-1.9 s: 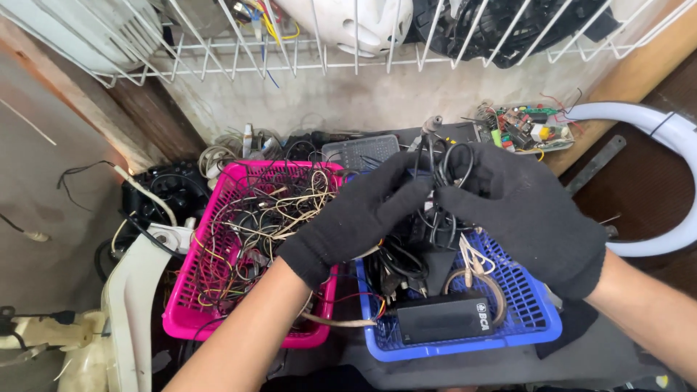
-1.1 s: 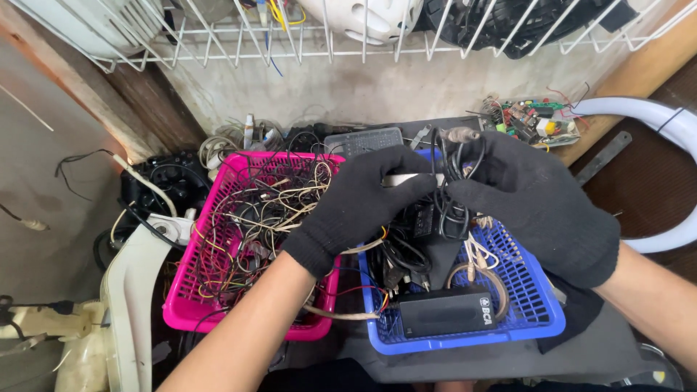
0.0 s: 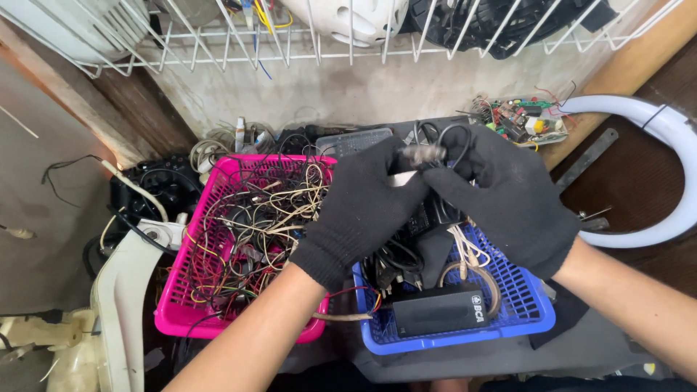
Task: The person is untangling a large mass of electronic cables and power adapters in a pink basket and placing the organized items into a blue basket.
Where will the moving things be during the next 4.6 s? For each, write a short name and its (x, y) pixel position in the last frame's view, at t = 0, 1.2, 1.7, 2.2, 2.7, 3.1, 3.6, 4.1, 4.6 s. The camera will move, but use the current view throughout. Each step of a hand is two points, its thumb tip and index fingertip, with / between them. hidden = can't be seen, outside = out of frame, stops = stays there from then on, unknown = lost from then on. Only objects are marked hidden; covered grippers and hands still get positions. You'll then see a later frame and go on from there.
black power adapter with coiled cable: (446, 174) (433, 186) (416, 187) (400, 203) (395, 199) (391, 195) (411, 203) (408, 213) (408, 221)
roll of clear tape: (402, 179) (416, 176) (417, 181) (416, 153) (420, 116) (408, 134) (401, 129) (381, 134) (395, 130)
left hand: (427, 173)/(415, 173) (432, 187)/(424, 162) (440, 198)/(442, 158) (437, 160)/(431, 123) (461, 104)/(462, 108) (436, 71)/(450, 65) (429, 150)/(413, 76) (428, 154)/(416, 103) (443, 156)/(434, 99)
right hand: (432, 171)/(433, 147) (419, 169)/(404, 128) (418, 205)/(413, 119) (430, 213)/(425, 200) (413, 197)/(408, 199) (388, 197)/(402, 194) (409, 211)/(402, 174) (418, 223)/(397, 190) (424, 208)/(411, 205)

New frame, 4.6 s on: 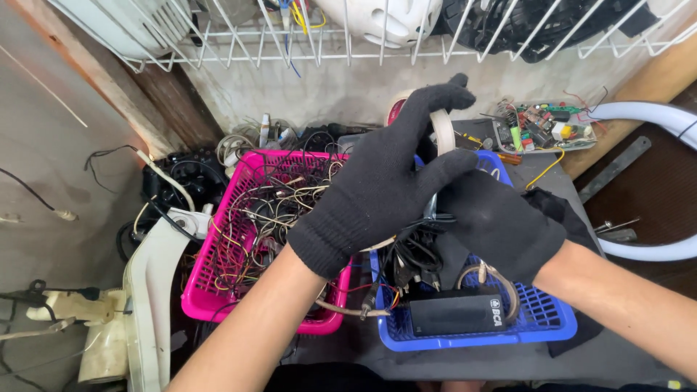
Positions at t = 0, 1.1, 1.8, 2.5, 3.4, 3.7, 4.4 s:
black power adapter with coiled cable: (429, 222) (438, 199) (444, 165) (433, 161) (433, 161) (422, 154) (432, 157)
roll of clear tape: (425, 131) (399, 143) hidden hidden hidden hidden (415, 167)
left hand: (473, 158)/(465, 102) (430, 189)/(447, 172) (442, 171)/(425, 177) (439, 161)/(426, 183) (433, 151)/(420, 185) (427, 152)/(416, 184) (438, 173)/(417, 147)
right hand: (445, 210)/(433, 207) (450, 207)/(445, 168) (446, 160)/(448, 154) (428, 180)/(438, 144) (439, 165)/(436, 166) (421, 172)/(426, 162) (432, 177)/(439, 150)

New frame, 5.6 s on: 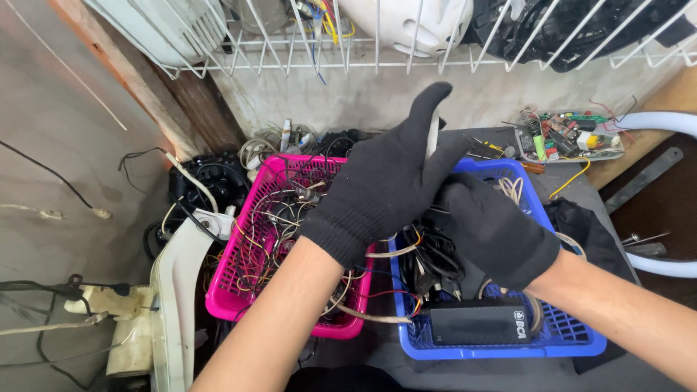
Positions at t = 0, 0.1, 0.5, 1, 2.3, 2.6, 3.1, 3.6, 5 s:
black power adapter with coiled cable: (430, 211) (425, 214) (437, 200) (457, 169) (463, 187) (459, 172) (445, 163) (474, 159) (531, 178)
roll of clear tape: (431, 135) (429, 148) (423, 188) (441, 211) (497, 134) (516, 152) (494, 172) (544, 162) (548, 198)
left hand: (465, 146)/(444, 88) (445, 130)/(439, 105) (388, 116)/(440, 147) (409, 221)/(415, 216) (468, 169)/(458, 162) (443, 155)/(417, 144) (445, 148)/(434, 169) (478, 157)/(466, 168) (546, 179)/(537, 174)
right hand: (455, 201)/(442, 199) (440, 208)/(420, 204) (460, 206)/(457, 194) (477, 165)/(480, 161) (461, 184)/(463, 189) (464, 174)/(488, 164) (438, 192)/(456, 154) (499, 166)/(508, 138) (560, 207)/(550, 223)

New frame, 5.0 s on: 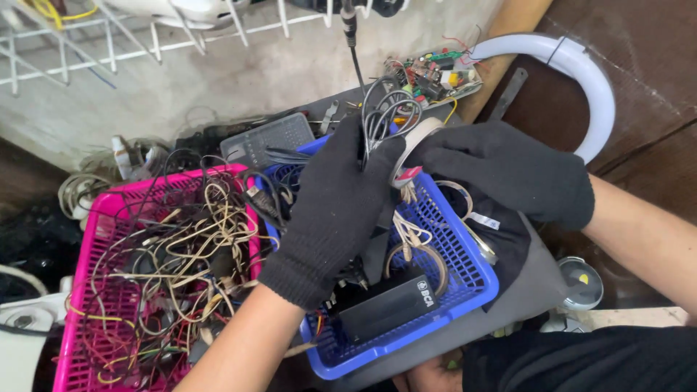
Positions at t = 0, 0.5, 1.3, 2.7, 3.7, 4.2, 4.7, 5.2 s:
black power adapter with coiled cable: (383, 142) (435, 162) (415, 175) (415, 178) (420, 175) (378, 177) (376, 185) (365, 175)
roll of clear tape: (415, 152) (455, 193) (437, 221) (442, 208) (448, 213) (410, 203) (403, 210) (389, 186)
yellow utility knife: (478, 244) (483, 242) (497, 148) (483, 197) (492, 191) (509, 162) hidden hidden
left hand: (394, 141)/(391, 133) (447, 159)/(435, 173) (432, 170)/(432, 176) (428, 169)/(430, 168) (427, 168)/(413, 198) (373, 152)/(388, 184) (388, 148)/(402, 160) (367, 155)/(381, 162)
right hand: (426, 159)/(425, 177) (467, 219)/(470, 217) (487, 169)/(477, 185) (482, 208)/(463, 197) (488, 202)/(476, 194) (508, 169)/(518, 185) (424, 172)/(416, 146) (390, 196)/(385, 149)

